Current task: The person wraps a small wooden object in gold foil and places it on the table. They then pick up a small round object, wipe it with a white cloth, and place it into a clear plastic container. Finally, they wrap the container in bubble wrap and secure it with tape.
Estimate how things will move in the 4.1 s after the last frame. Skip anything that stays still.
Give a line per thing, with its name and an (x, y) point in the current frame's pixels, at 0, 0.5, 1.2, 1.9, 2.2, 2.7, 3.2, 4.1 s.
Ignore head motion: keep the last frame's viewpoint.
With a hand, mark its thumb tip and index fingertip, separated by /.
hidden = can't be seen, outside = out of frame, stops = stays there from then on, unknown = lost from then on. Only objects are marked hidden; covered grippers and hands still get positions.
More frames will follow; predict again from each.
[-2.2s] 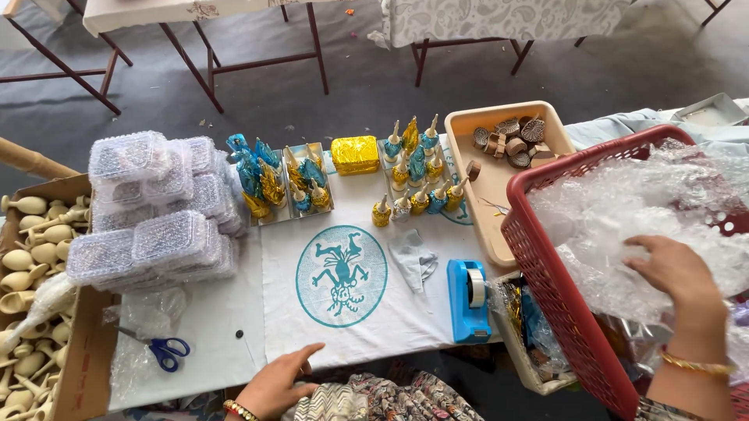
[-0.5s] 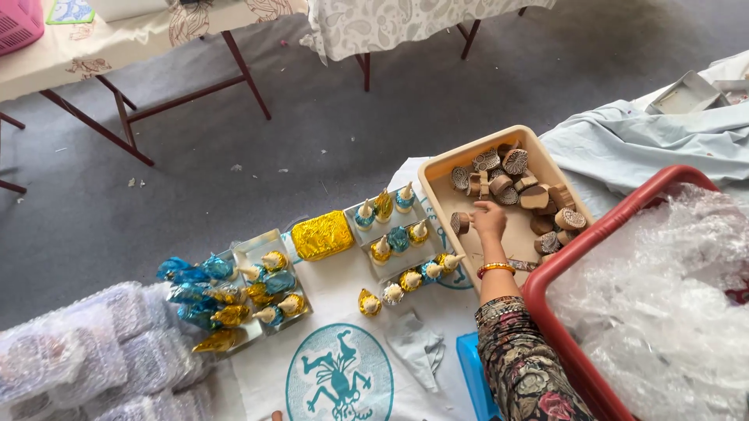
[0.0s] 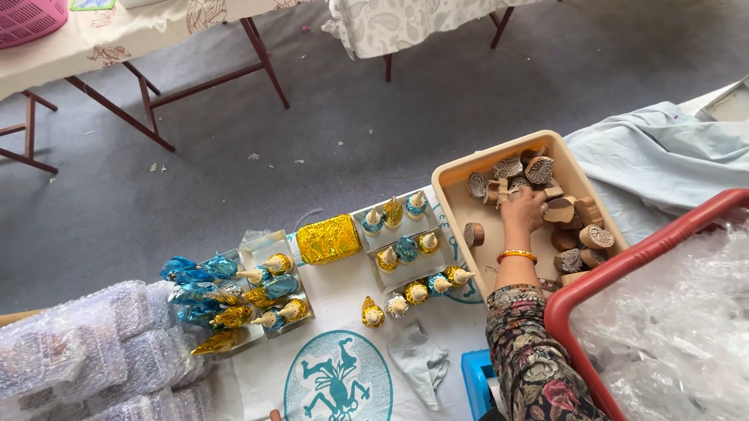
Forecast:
round carved wooden stamp: (474, 234) (469, 240) (417, 293) (348, 407) (344, 414) outside outside (361, 410)
paisley carved wooden stamp: hidden hidden (430, 273) (357, 382) stops
small white wiping cloth: (418, 360) (418, 360) (418, 360) (418, 360) (418, 360) (418, 360) (418, 360) (365, 402)
right hand: (504, 200)/(521, 185) (463, 229)/(475, 221) (415, 278)/(418, 265) (357, 391)/(352, 362) (359, 406)/(343, 386) outside/(356, 403) outside/(373, 395) (372, 397)/(361, 396)

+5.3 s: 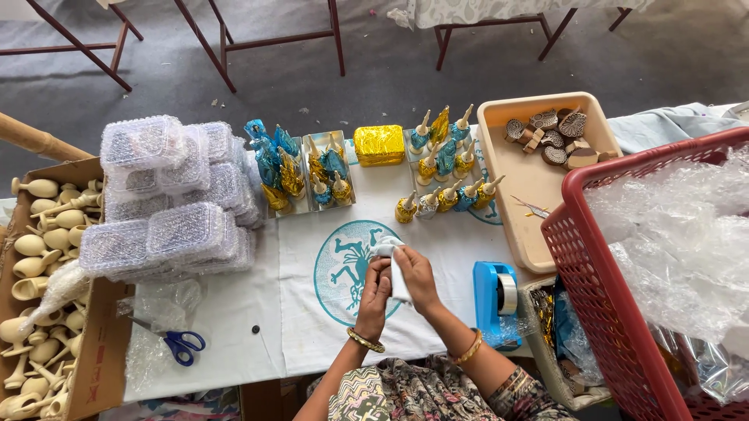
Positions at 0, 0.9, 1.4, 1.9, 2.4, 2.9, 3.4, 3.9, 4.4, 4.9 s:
round carved wooden stamp: hidden (374, 278) (377, 281) (380, 285) (385, 293) (393, 285) (369, 268) (350, 255) (344, 267) (344, 267)
paisley carved wooden stamp: (375, 253) (375, 253) (375, 253) (375, 253) (375, 253) (375, 253) (375, 253) (375, 253) (387, 261) (398, 269)
small white wiping cloth: (392, 263) (388, 271) (390, 265) (389, 269) (391, 272) (398, 258) (378, 275) (405, 274) (416, 279) (408, 257)
left hand: (384, 276)/(388, 260) (368, 270)/(372, 265) (381, 273)/(384, 270) (375, 275)/(373, 271) (376, 278)/(375, 276) (397, 289)/(380, 264) (374, 284)/(384, 277) (363, 257)/(350, 245) (391, 265)/(375, 240) (409, 270)/(395, 252)
right hand: (397, 252)/(388, 255) (397, 269)/(388, 259) (395, 276)/(388, 268) (393, 272)/(384, 264) (402, 271)/(387, 270) (413, 263)/(396, 255) (387, 277)/(376, 272) (402, 275)/(398, 277) (409, 302)/(407, 271) (410, 269)/(405, 258)

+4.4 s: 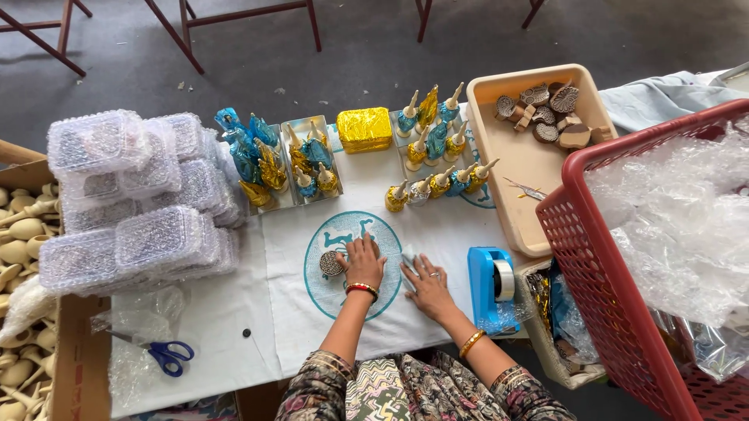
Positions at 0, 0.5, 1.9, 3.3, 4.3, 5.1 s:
paisley carved wooden stamp: (381, 259) (392, 265) (395, 270) (383, 271) (393, 278) (387, 297)
small white wiping cloth: (411, 271) (402, 251) (400, 242) (388, 242) (402, 248) (385, 257)
left hand: (384, 259)/(367, 235) (403, 264)/(388, 247) (399, 268)/(388, 246) (396, 270)/(382, 241) (386, 270)/(379, 250) (386, 277)/(386, 272)
right hand: (405, 296)/(401, 264) (405, 264)/(399, 253) (409, 257)/(395, 243) (398, 261)/(388, 248) (413, 254)/(396, 242) (398, 273)/(387, 260)

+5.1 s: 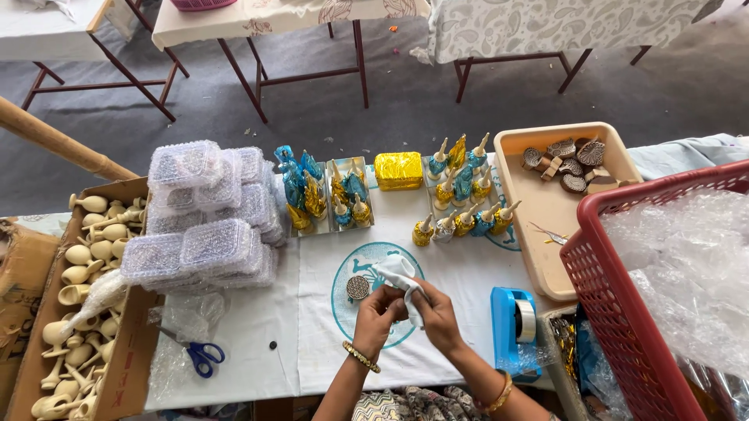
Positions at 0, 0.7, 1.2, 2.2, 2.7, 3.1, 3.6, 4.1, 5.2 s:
paisley carved wooden stamp: (397, 306) (384, 295) (374, 287) hidden hidden (390, 313) (386, 301) (381, 308) (397, 302)
small white wiping cloth: (401, 280) (395, 276) (393, 284) (380, 283) (392, 290) (396, 290) (399, 288) (390, 298) (455, 279)
left hand: (401, 299)/(401, 295) (395, 295)/(399, 283) (386, 291)/(370, 273) (368, 284)/(375, 275) (388, 317)/(371, 279) (388, 326)/(375, 286) (367, 297)/(380, 293) (379, 314)/(374, 294) (372, 301)/(367, 290)
right hand: (412, 296)/(403, 282) (399, 298)/(401, 289) (396, 295)/(389, 279) (373, 293)/(367, 280) (385, 281)/(378, 277) (392, 276)/(382, 274) (399, 283)/(390, 280) (387, 291)/(380, 288) (381, 313)/(393, 286)

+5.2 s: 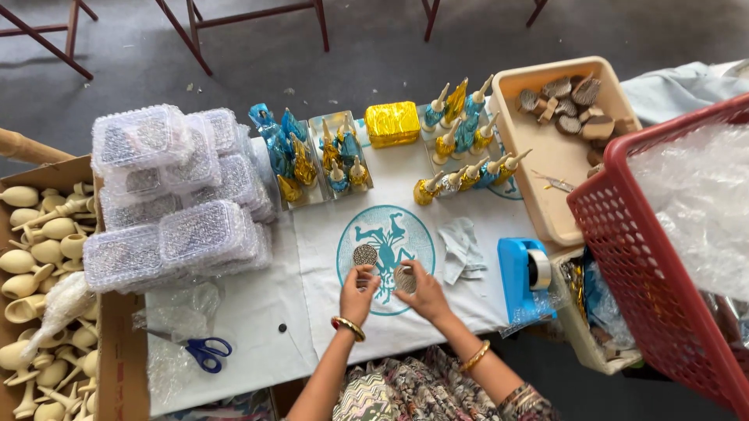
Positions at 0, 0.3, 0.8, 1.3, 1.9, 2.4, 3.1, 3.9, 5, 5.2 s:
paisley carved wooden stamp: (405, 278) (406, 258) (397, 250) (391, 249) stops
clear plastic container with hinged lid: hidden hidden hidden hidden hidden hidden outside outside (344, 359) (350, 355)
cardboard box of plastic containers and fabric: (222, 409) (222, 409) (222, 409) (222, 409) (222, 409) outside outside outside stops
left hand: (380, 281)/(372, 270) (360, 273)/(343, 249) (369, 276)/(357, 246) (376, 279)/(373, 249) (372, 313)/(372, 288) (308, 388)/(306, 386) outside outside (335, 359)/(327, 360) (335, 356)/(332, 357)
right hand: (393, 294)/(401, 264) (392, 265)/(408, 250) (391, 264)/(401, 242) (406, 281)/(409, 257) (410, 292)/(405, 267) (412, 294)/(402, 277) (412, 298)/(399, 280) (398, 299)/(391, 282) (355, 354)/(343, 322) (363, 343)/(353, 315)

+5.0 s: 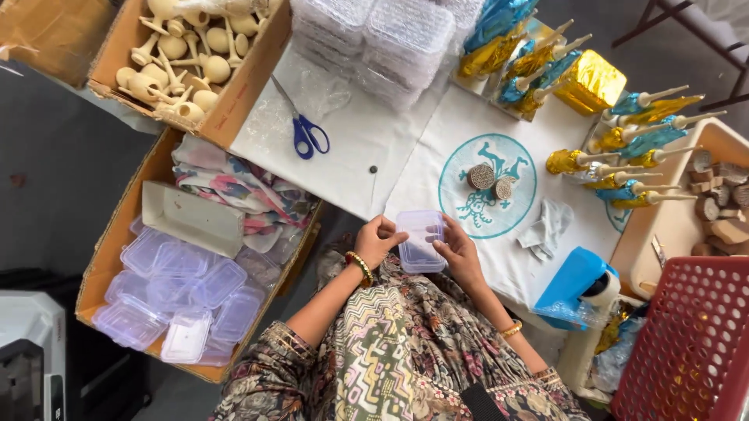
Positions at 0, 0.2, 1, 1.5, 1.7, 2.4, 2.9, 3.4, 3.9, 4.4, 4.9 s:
round carved wooden stamp: (481, 177) (481, 177) (481, 177) (481, 177) (481, 177) (473, 186) (479, 182) (519, 174) (542, 194) stops
small white wiping cloth: (545, 229) (545, 229) (545, 229) (545, 229) (545, 229) (545, 229) (545, 229) (545, 229) (522, 244) (488, 166) (457, 169)
clear plastic container with hinged lid: (421, 241) (432, 241) (484, 235) (503, 216) (483, 207) (430, 181) (468, 163) (473, 163) (472, 166) (468, 165) (463, 154)
left hand: (405, 236)/(393, 232) (410, 233)/(403, 233) (479, 246)/(449, 209) (485, 241)/(467, 184) (460, 235)/(474, 203) (405, 219)/(416, 170) (439, 200)/(459, 150) (441, 194)/(451, 155) stops
right hand: (432, 244)/(438, 214) (448, 241)/(449, 215) (493, 238)/(494, 235) (511, 207)/(516, 200) (493, 205)/(497, 198) (471, 198)/(478, 168) (468, 196)/(489, 167) (501, 183)/(525, 165) (528, 223)/(557, 205) (499, 182)/(497, 172) (448, 186)/(440, 175)

